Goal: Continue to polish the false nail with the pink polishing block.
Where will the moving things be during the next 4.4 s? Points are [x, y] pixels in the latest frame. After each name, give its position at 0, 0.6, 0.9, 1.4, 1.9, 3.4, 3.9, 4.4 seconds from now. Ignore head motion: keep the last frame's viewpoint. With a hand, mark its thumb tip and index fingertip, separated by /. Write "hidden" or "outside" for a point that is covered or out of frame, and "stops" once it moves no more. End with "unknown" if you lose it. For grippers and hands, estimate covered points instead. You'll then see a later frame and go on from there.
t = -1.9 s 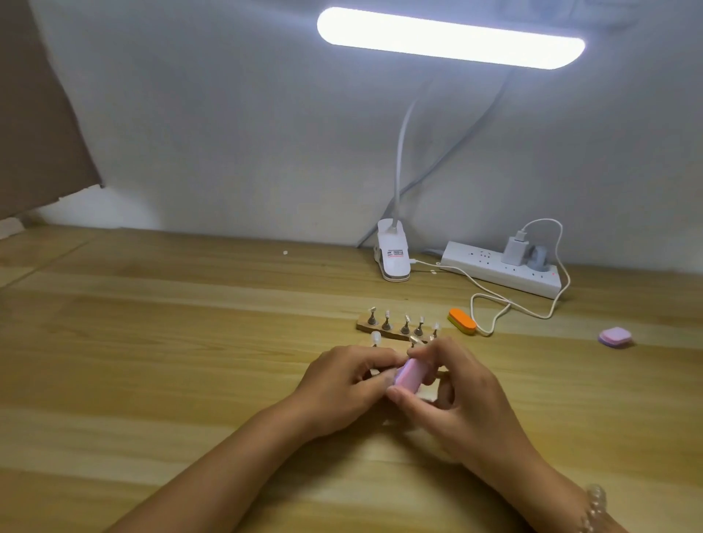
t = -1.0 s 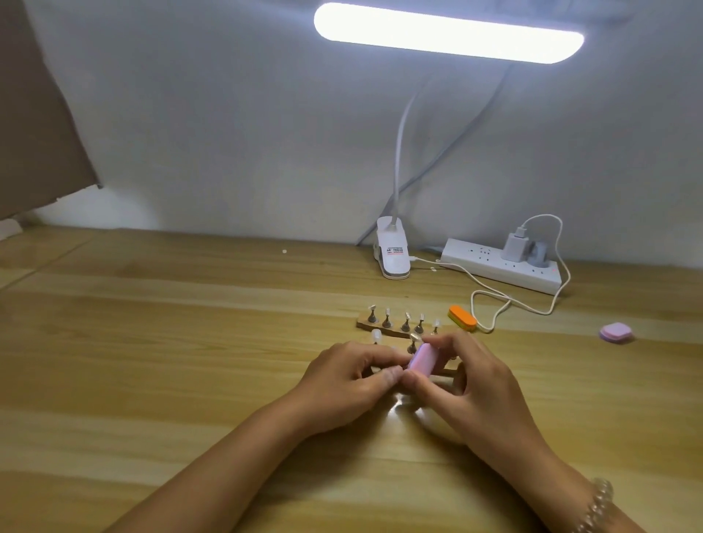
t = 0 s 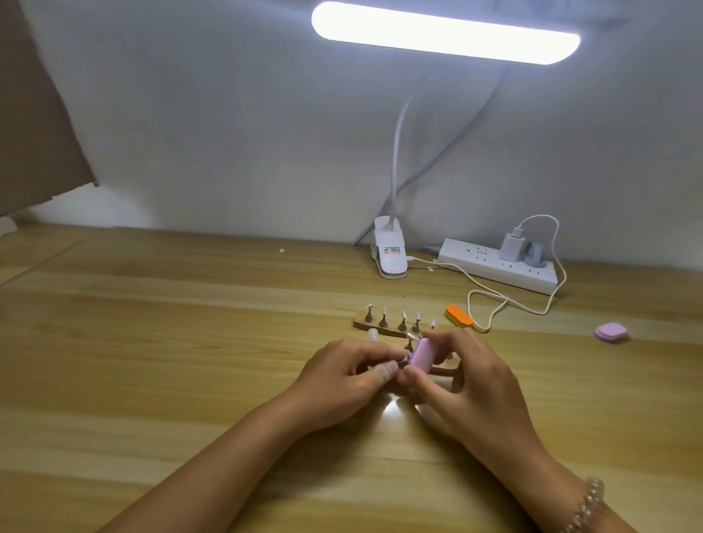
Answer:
pink polishing block: [423, 355] [415, 361] [444, 332] [434, 342] [409, 362] [415, 358] [422, 350] [412, 364]
left hand: [393, 365]/[416, 354] [390, 363]/[418, 360] [390, 360]/[410, 368] [398, 362]/[411, 368] [396, 358]/[412, 364] [398, 360]/[411, 371] stops
right hand: [404, 380]/[415, 344] [399, 381]/[411, 350] [434, 340]/[440, 324] [417, 357]/[430, 335] [396, 376]/[410, 351] [393, 384]/[421, 357] [409, 374]/[426, 344] [399, 382]/[418, 360]

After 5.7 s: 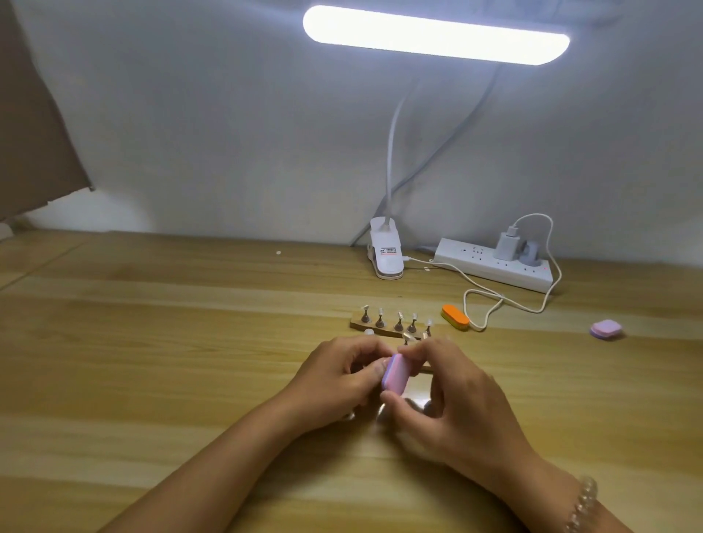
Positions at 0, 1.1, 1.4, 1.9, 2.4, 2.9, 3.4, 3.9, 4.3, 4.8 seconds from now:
pink polishing block: [395, 374] [402, 362] [399, 367] [412, 354] [409, 354] [393, 370] [400, 362] [421, 343] [402, 362] [421, 346]
right hand: [386, 398]/[399, 362] [387, 386]/[403, 352] [385, 389]/[403, 359] [394, 379]/[413, 348] [395, 372]/[412, 353] [383, 388]/[394, 357] [387, 384]/[400, 350] [402, 366]/[421, 335] [387, 388]/[404, 353] [406, 369]/[419, 336]

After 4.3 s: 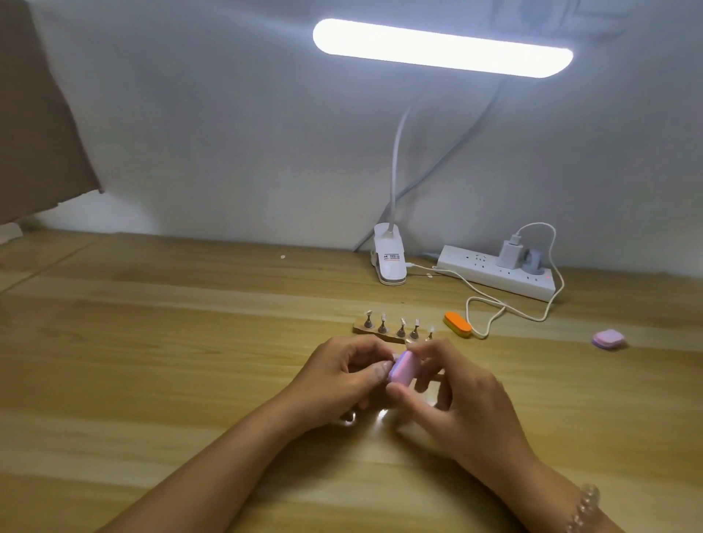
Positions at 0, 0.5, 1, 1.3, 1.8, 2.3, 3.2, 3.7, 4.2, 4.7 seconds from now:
pink polishing block: [404, 368] [424, 352] [408, 367] [414, 359] [399, 372] [409, 359] [409, 368] [414, 359] [404, 366] [398, 370]
right hand: [389, 394]/[406, 359] [409, 375]/[422, 342] [393, 388]/[406, 354] [400, 381]/[411, 347] [385, 399]/[399, 361] [393, 385]/[407, 350] [393, 392]/[406, 356] [399, 382]/[414, 348] [391, 392]/[404, 354] [388, 392]/[396, 359]

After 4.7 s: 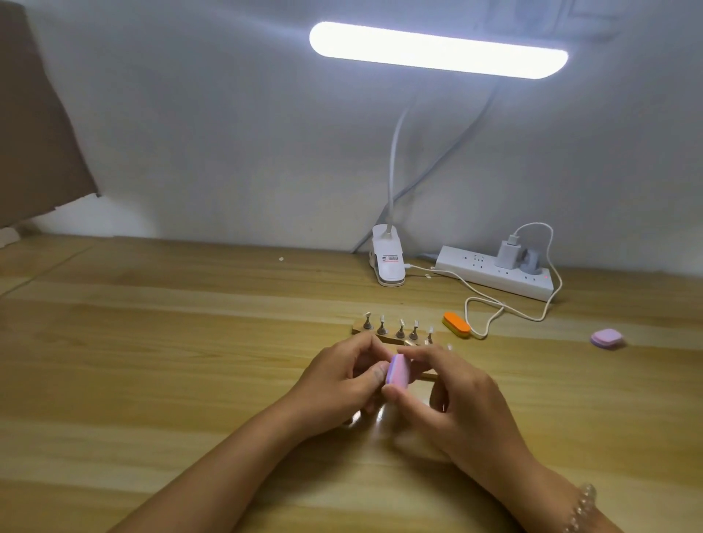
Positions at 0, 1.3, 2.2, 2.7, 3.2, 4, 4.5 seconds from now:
pink polishing block: [398, 371] [414, 359] [410, 360] [401, 364] [438, 348] [460, 376] [454, 382]
false nail on metal stand: hidden [400, 369] [397, 366] [398, 363] [399, 360] [420, 357] [410, 363]
oval wooden nail stand base: [424, 373] [424, 373] [424, 373] [424, 373] [424, 373] [405, 364] [409, 365]
left hand: [384, 362]/[390, 370] [387, 361]/[395, 369] [386, 362]/[391, 367] [387, 367]/[385, 368] [392, 364]/[396, 365] [378, 352]/[361, 331] [393, 380]/[383, 340]
right hand: [387, 393]/[396, 361] [398, 372]/[414, 352] [393, 382]/[411, 354] [390, 382]/[403, 352] [428, 352]/[434, 349] [416, 364]/[424, 356] [408, 376]/[410, 361]

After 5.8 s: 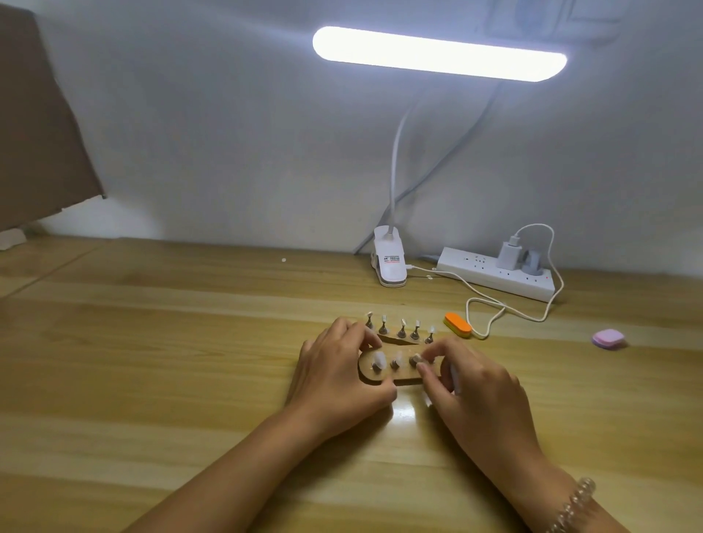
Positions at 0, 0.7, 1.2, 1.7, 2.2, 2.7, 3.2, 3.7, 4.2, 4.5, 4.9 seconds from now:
pink polishing block: [455, 378] [453, 376] [438, 382] [417, 370] [428, 371] [429, 374] [416, 365] [414, 356] [412, 354] [415, 352] [398, 370]
false nail on metal stand: [416, 360] [411, 363] [408, 374] [403, 369] [408, 369] [407, 370] [400, 357] [399, 367] stops
oval wooden nail stand base: [410, 367] [403, 362] [400, 355] [400, 355] [400, 355] [388, 356] stops
left hand: [395, 381]/[383, 348] [414, 381]/[403, 363] [406, 383]/[416, 386] [398, 371]/[413, 377] [403, 372]/[412, 375] [401, 371]/[408, 371] [394, 360]/[405, 367] [396, 365]/[410, 380] [395, 362]/[405, 375] stops
right hand: [417, 375]/[424, 368] [409, 371]/[417, 370] [417, 401]/[430, 367] [396, 395]/[419, 356] [411, 382]/[418, 349] [409, 385]/[424, 359] [402, 386]/[415, 350] [403, 377]/[421, 348] [408, 379]/[416, 350] [407, 377]/[417, 353] [393, 392]/[406, 362]

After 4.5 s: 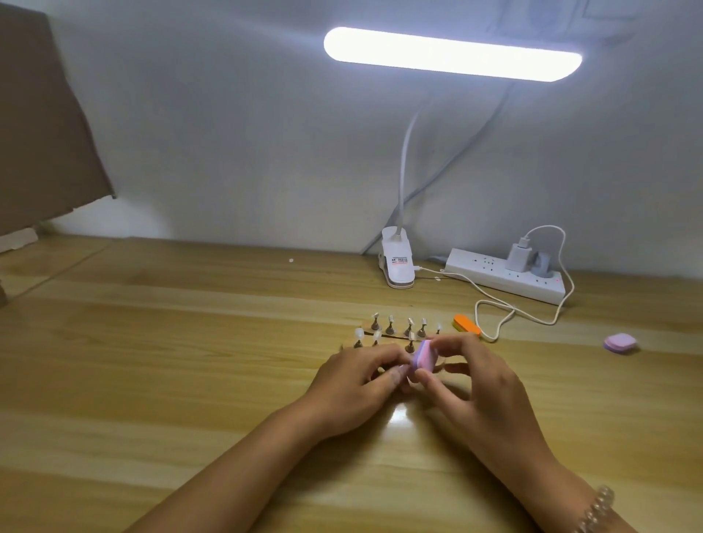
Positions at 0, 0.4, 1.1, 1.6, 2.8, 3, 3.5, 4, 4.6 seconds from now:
pink polishing block: [425, 355] [408, 373] [424, 358] [425, 358] [416, 366] [424, 360] [419, 360] [409, 371] [410, 365]
right hand: [417, 380]/[428, 356] [402, 395]/[416, 365] [414, 377]/[432, 355] [414, 374]/[432, 355] [406, 389]/[425, 362] [412, 380]/[434, 357] [412, 377]/[426, 357] [402, 389]/[415, 363] [404, 384]/[415, 357]

